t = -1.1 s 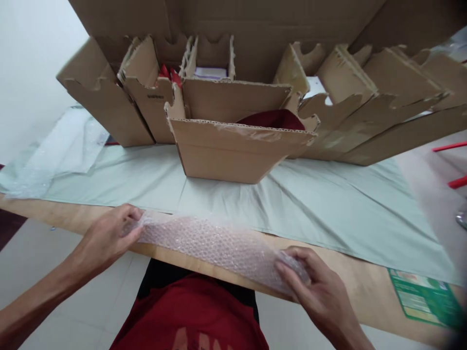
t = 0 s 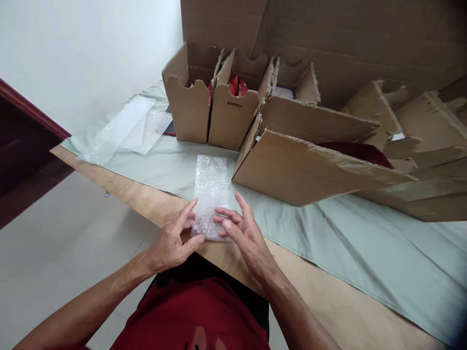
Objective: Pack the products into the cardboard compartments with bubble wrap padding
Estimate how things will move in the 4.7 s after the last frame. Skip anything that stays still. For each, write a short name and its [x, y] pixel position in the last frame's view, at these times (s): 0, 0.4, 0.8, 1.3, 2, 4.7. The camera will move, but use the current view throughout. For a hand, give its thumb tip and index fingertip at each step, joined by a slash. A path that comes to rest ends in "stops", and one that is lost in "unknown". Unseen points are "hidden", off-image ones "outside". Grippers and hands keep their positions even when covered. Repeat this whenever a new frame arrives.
bubble wrap sheet: [212, 196] [210, 193] [207, 205] [207, 202] [222, 230] [341, 241]
cardboard bin with dark red pouch: [310, 160] [310, 160] [310, 160] [310, 160] [310, 160] [348, 237]
left hand: [199, 231]/[195, 195] [195, 230]/[198, 215] [190, 229]/[198, 221] [189, 233]/[193, 221] [209, 232]/[207, 215] unknown
right hand: [225, 222]/[235, 191] [223, 246]/[211, 227] [227, 231]/[221, 221] [211, 224]/[203, 218] [228, 240]/[222, 227] [421, 272]/[391, 240]

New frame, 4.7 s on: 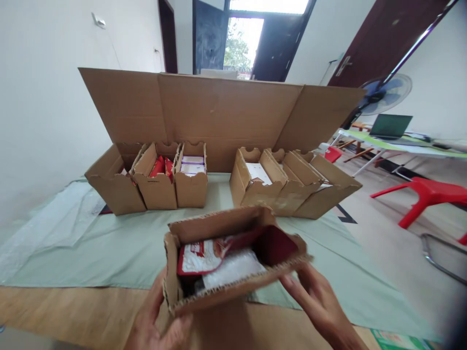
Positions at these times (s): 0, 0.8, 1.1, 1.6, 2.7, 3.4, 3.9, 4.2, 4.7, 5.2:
bubble wrap sheet: [233, 269] [221, 223] [228, 219] [232, 191] [232, 176] stops
cardboard bin with dark red pouch: [233, 264] [208, 226] [215, 223] [224, 199] [226, 186] [226, 163] stops
cardboard bin with white and purple packs: [192, 177] [192, 177] [192, 177] [192, 177] [192, 177] [192, 177] [191, 183] [212, 262] [236, 265] [239, 217]
right hand: [280, 271]/[269, 251] [242, 205]/[241, 189] [244, 208]/[239, 194] [244, 218]/[237, 216] [260, 184]/[256, 182] [240, 200]/[233, 189] [203, 194]/[197, 194] [259, 296]/[252, 299] [273, 309]/[270, 273] [286, 243]/[283, 220]

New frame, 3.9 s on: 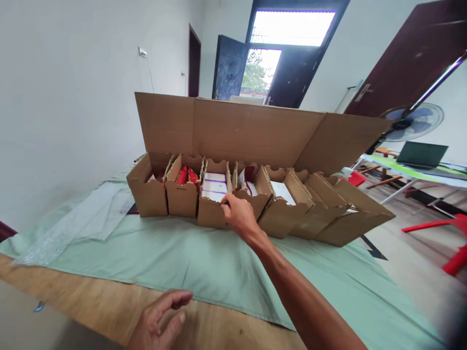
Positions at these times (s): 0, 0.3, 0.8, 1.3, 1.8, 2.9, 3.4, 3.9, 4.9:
cardboard bin with white and purple packs: [215, 194] [239, 273] [257, 281] [258, 233] [258, 231] [266, 224] stops
bubble wrap sheet: [69, 222] [69, 222] [69, 222] [69, 222] [69, 222] [82, 215] [69, 212] [132, 278] [229, 299]
right hand: [225, 206]/[219, 205] [289, 313]/[281, 316] [298, 333]/[293, 295] [309, 265]/[303, 242] [307, 233]/[289, 228] unknown

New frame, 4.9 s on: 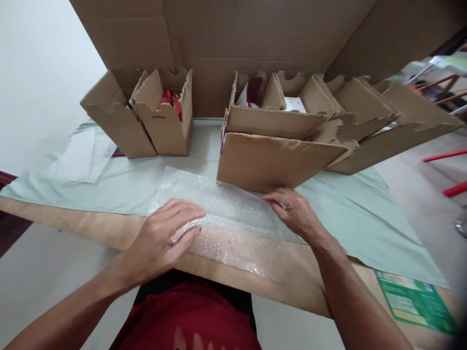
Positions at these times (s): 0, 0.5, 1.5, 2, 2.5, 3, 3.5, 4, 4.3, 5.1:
bubble wrap sheet: [219, 222] [224, 223] [227, 235] [226, 233] [210, 237] [196, 237] [173, 194] [163, 199] [169, 201] [175, 207]
left hand: [195, 225]/[208, 217] [210, 221]/[218, 210] [159, 231]/[164, 229] [165, 219]/[160, 209] [156, 196]/[155, 191] [190, 240]/[202, 227] [178, 233]/[180, 212] [178, 225]/[184, 224] [177, 230]/[183, 227] [179, 226]/[180, 216]
right hand: [268, 198]/[259, 200] [237, 222]/[230, 209] [302, 265]/[295, 254] [283, 251]/[293, 229] [267, 273]/[269, 241] [221, 287]/[214, 276] [198, 193]/[206, 180] [198, 218]/[188, 206] [201, 229]/[187, 222] [201, 233]/[191, 229]

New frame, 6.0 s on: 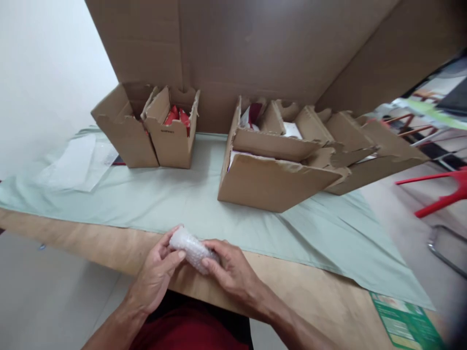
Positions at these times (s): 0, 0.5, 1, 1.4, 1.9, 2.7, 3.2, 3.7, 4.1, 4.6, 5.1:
bubble wrap sheet: [193, 249] [266, 239] [377, 149] [312, 159] [208, 199] [114, 171] [98, 180] stops
bubble wrap sheet: [73, 161] [73, 161] [73, 161] [73, 161] [73, 161] [73, 161] [74, 155] [21, 149] [132, 276] [217, 253] [227, 284]
left hand: [186, 249]/[183, 230] [225, 218]/[223, 180] [239, 190]/[251, 191] [245, 193]/[257, 183] [210, 196]/[214, 192] [104, 169]/[98, 163] [83, 164]/[76, 161] [15, 129]/[39, 145] [86, 250]/[92, 267] [190, 254]/[195, 233] [209, 235]/[203, 242]
right hand: [208, 256]/[199, 246] [284, 248]/[277, 245] [386, 155]/[376, 147] [331, 161]/[320, 162] [216, 230]/[220, 202] [161, 211]/[157, 207] [170, 218]/[167, 218] [185, 227]/[180, 225] [192, 228]/[179, 220] [252, 243]/[264, 257] [276, 263]/[282, 285]

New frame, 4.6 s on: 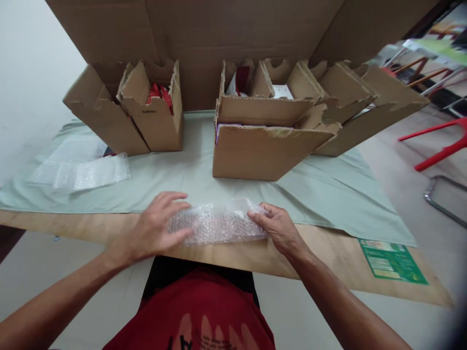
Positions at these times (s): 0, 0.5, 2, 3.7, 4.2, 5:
bubble wrap sheet: [215, 223] [226, 247] [220, 229] [261, 200] [276, 115] [281, 116]
left hand: [190, 226]/[192, 208] [207, 208]/[202, 215] [172, 237]/[184, 233] [195, 179]/[194, 170] [230, 120]/[232, 129] [221, 116]/[217, 105]
right hand: [246, 210]/[260, 221] [270, 224]/[277, 242] [272, 246]/[270, 253] [343, 203]/[333, 187] [323, 124]/[315, 125] [353, 121]/[345, 124]

